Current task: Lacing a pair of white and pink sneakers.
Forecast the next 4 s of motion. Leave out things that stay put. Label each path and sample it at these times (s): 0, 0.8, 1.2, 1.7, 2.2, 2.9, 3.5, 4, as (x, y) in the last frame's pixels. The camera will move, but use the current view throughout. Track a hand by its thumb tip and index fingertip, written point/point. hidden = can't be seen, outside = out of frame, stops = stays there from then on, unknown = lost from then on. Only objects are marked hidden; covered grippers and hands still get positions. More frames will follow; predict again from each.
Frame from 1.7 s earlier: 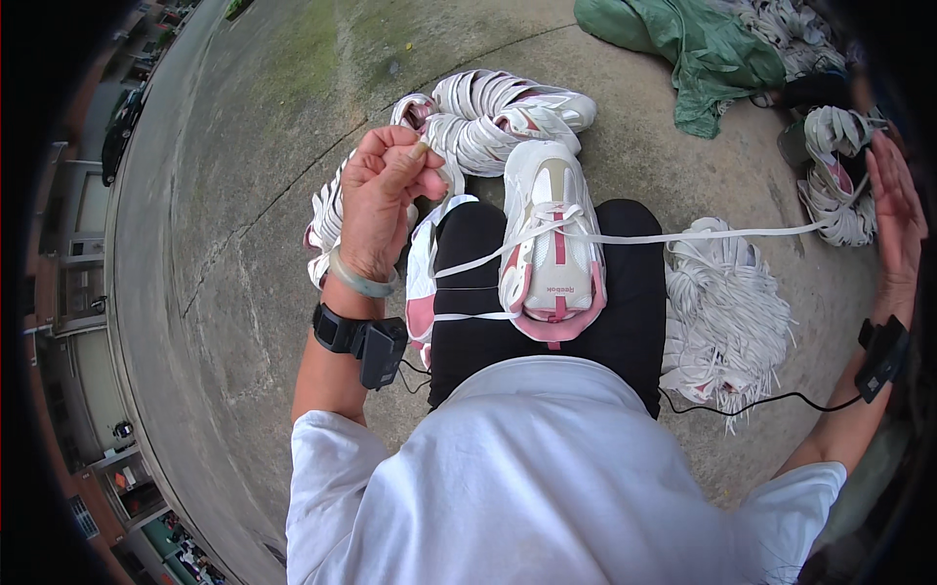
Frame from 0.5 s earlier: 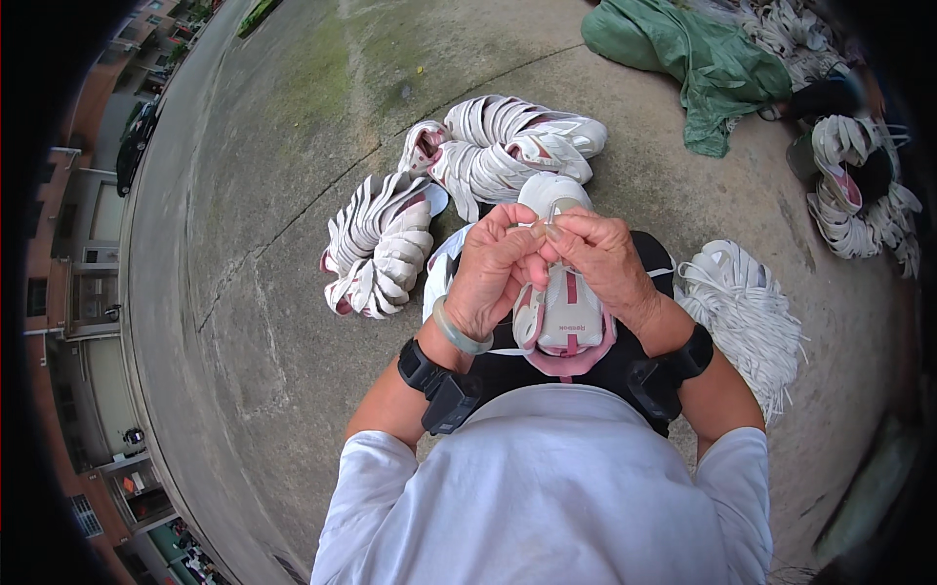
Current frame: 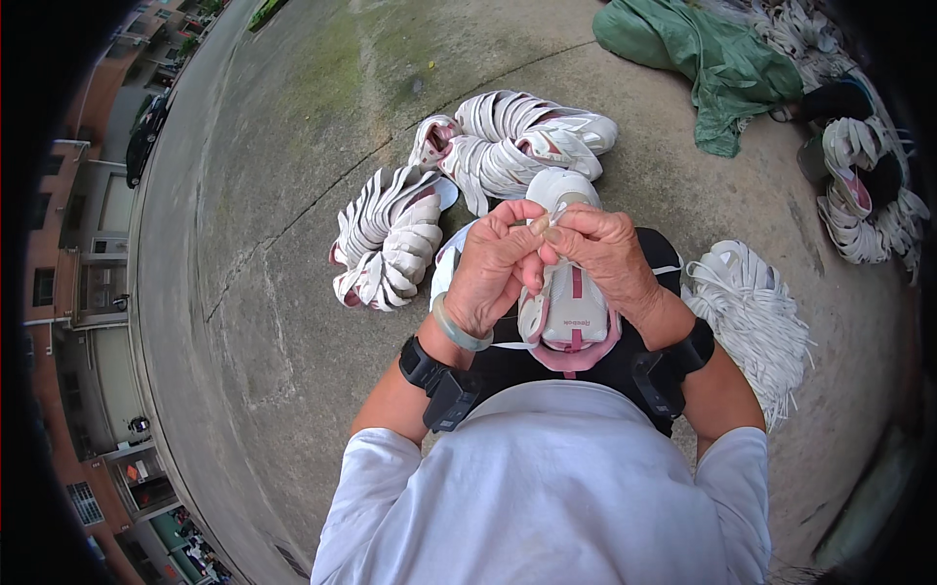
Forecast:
white shoelace: (552, 222) (632, 283) (628, 343) (597, 304) (629, 348) (643, 364) (572, 286) (576, 311)
left hand: (539, 220)/(548, 216) (573, 333)/(564, 336) (578, 399)/(568, 382) (628, 345)/(598, 362) (625, 411)/(598, 394) (646, 403)/(619, 395) (649, 418)/(644, 398) (492, 362)/(502, 362)
right hand: (549, 233)/(545, 241) (881, 143)/(874, 142) (763, 192)/(767, 205) (549, 230)/(573, 174) (552, 231)/(572, 172) (558, 238)/(579, 182) (622, 293)/(623, 282) (671, 335)/(684, 329)

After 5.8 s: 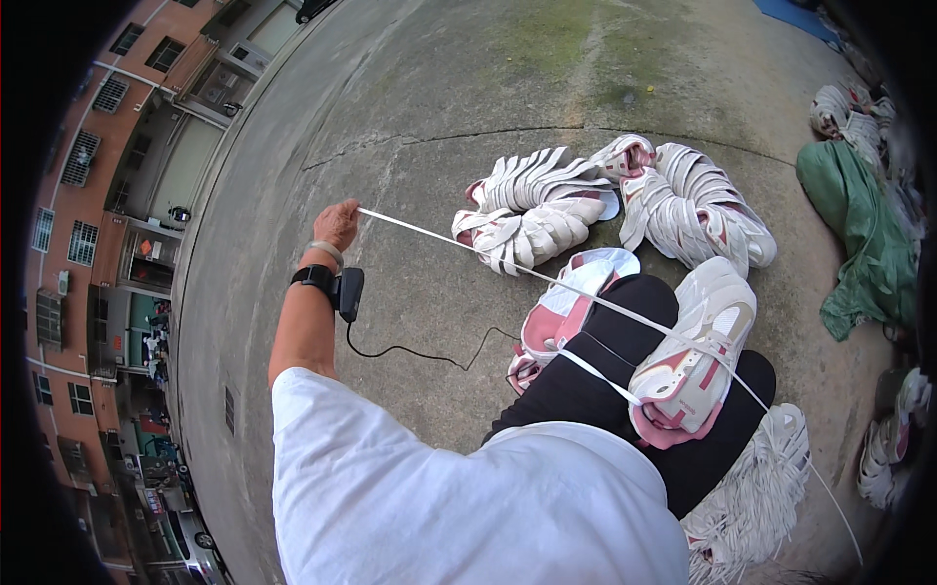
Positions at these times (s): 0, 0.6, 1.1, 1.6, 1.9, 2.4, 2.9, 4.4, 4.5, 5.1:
left hand: (357, 210)/(357, 207) (546, 313)/(510, 322) (709, 274)/(697, 302) (684, 310)/(680, 323) (680, 325)/(680, 328) (688, 324)/(686, 326) (692, 329)/(696, 328) (684, 353)/(698, 333) (683, 353)/(697, 332) (696, 309)/(701, 288)

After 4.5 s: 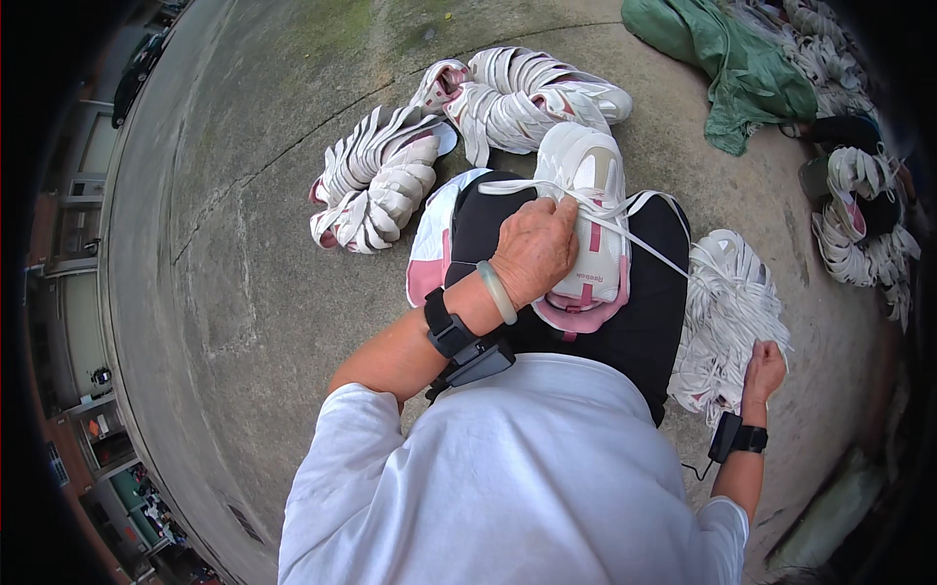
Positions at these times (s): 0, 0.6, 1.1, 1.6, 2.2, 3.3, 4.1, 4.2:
white shoelace: (593, 211) (591, 214) (593, 218) (594, 216) (613, 223) (628, 227) (587, 222) (587, 221)
left hand: (567, 231)/(571, 204) (558, 182)/(552, 161) (569, 215)/(565, 212) (570, 178)/(583, 185) (603, 230)/(605, 220) (598, 238)/(606, 221) (495, 220)/(494, 207) (538, 222)/(540, 206)
right hand: (756, 345)/(758, 354) (659, 274)/(664, 256) (615, 247)/(624, 233) (670, 275)/(676, 274) (603, 256)/(630, 204) (619, 247)/(622, 215) (623, 257)/(640, 227) (641, 259)/(655, 224)

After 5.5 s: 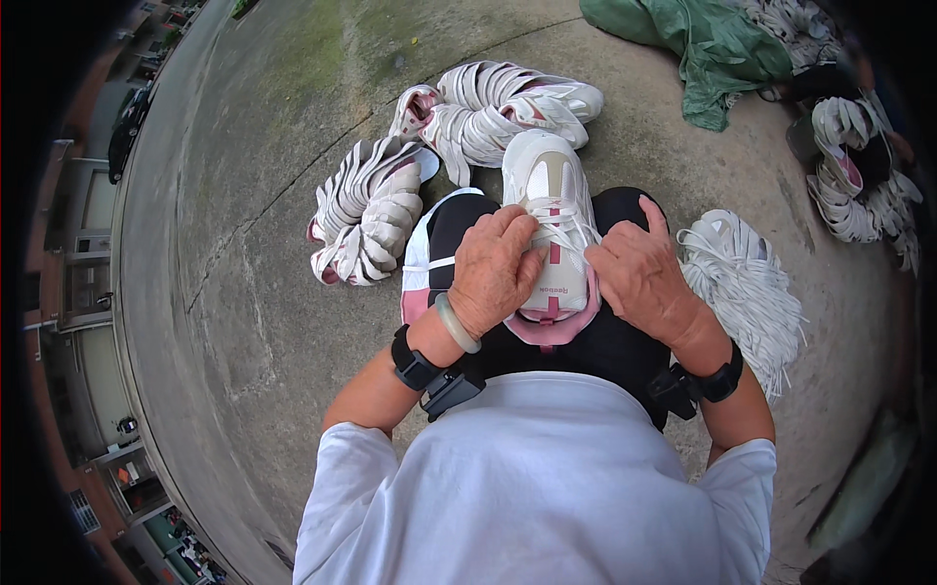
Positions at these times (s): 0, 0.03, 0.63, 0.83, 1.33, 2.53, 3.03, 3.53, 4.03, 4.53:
left hand: (536, 254)/(536, 225) (535, 253)/(536, 226) (541, 247)/(544, 232) (553, 242)/(548, 226) (543, 240)/(527, 238) (412, 281)/(406, 293) (391, 271)/(387, 282) (384, 286)/(389, 277) (321, 289)/(320, 284) (191, 352)/(192, 359)
right hand: (600, 265)/(605, 266) (599, 265)/(605, 268) (617, 214)/(612, 201) (610, 224)/(606, 209) (586, 223)/(598, 231) (598, 256)/(608, 252) (652, 262)/(656, 265) (593, 262)/(601, 255) (666, 277)/(670, 258) (888, 310)/(890, 303)

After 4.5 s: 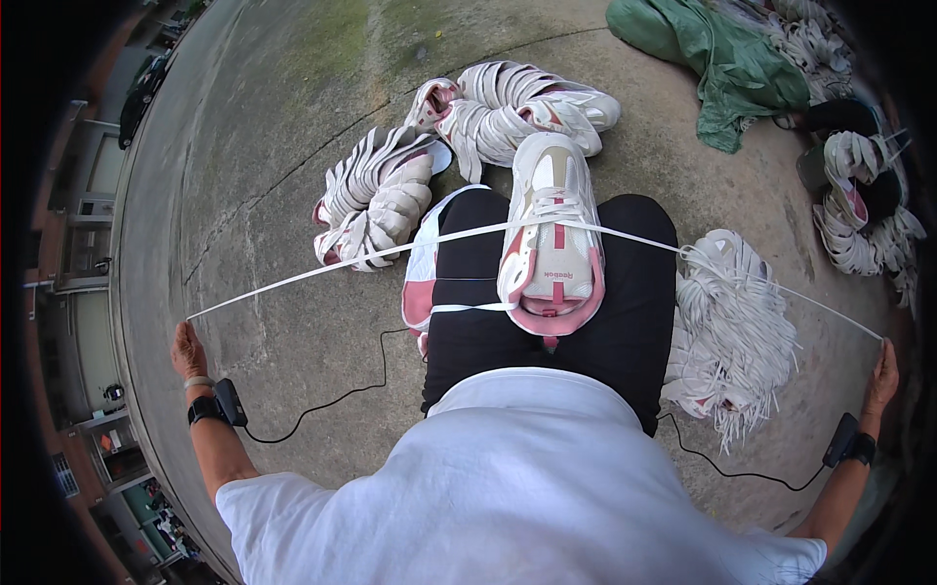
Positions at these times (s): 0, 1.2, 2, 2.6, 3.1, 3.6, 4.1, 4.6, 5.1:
left hand: (189, 319)/(188, 325) (496, 198)/(505, 202) (506, 211)/(514, 215) (525, 207)/(527, 213) (540, 224)/(509, 227) (525, 252)/(526, 219) (518, 245)/(532, 220) (508, 216)/(509, 193) (503, 183)/(521, 198)
right hand: (883, 346)/(885, 339) (606, 213)/(601, 206) (602, 222)/(601, 213) (598, 232)/(610, 225) (605, 236)/(613, 230) (544, 239)/(548, 233) (687, 287)/(691, 293) (693, 313)/(701, 310) (610, 262)/(613, 246)

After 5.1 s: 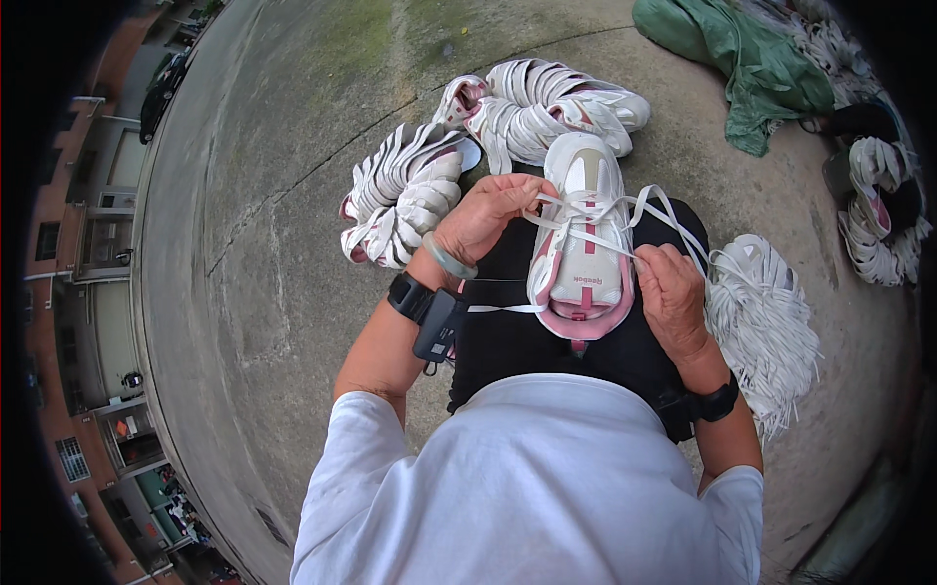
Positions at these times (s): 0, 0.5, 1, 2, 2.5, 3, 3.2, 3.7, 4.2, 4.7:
white shoelace: (586, 222) (589, 225) (606, 229) (584, 228) (578, 234) (588, 231) stops
left hand: (534, 185)/(551, 200) (567, 201)/(565, 209) (589, 235)/(591, 227) (503, 233)/(503, 225) (352, 293)/(346, 287) (560, 246)/(542, 239) (562, 245)/(546, 235) (565, 258)/(557, 250) (496, 287)/(508, 279) (441, 279)/(449, 271)
right hand: (641, 266)/(643, 250) (699, 322)/(709, 303) (613, 260)/(621, 233) (613, 261)/(630, 219) (603, 271)/(644, 224) (623, 235)/(624, 227) (622, 235)/(623, 232) (632, 239)/(634, 226) (636, 272)/(640, 262) (699, 272)/(702, 270)

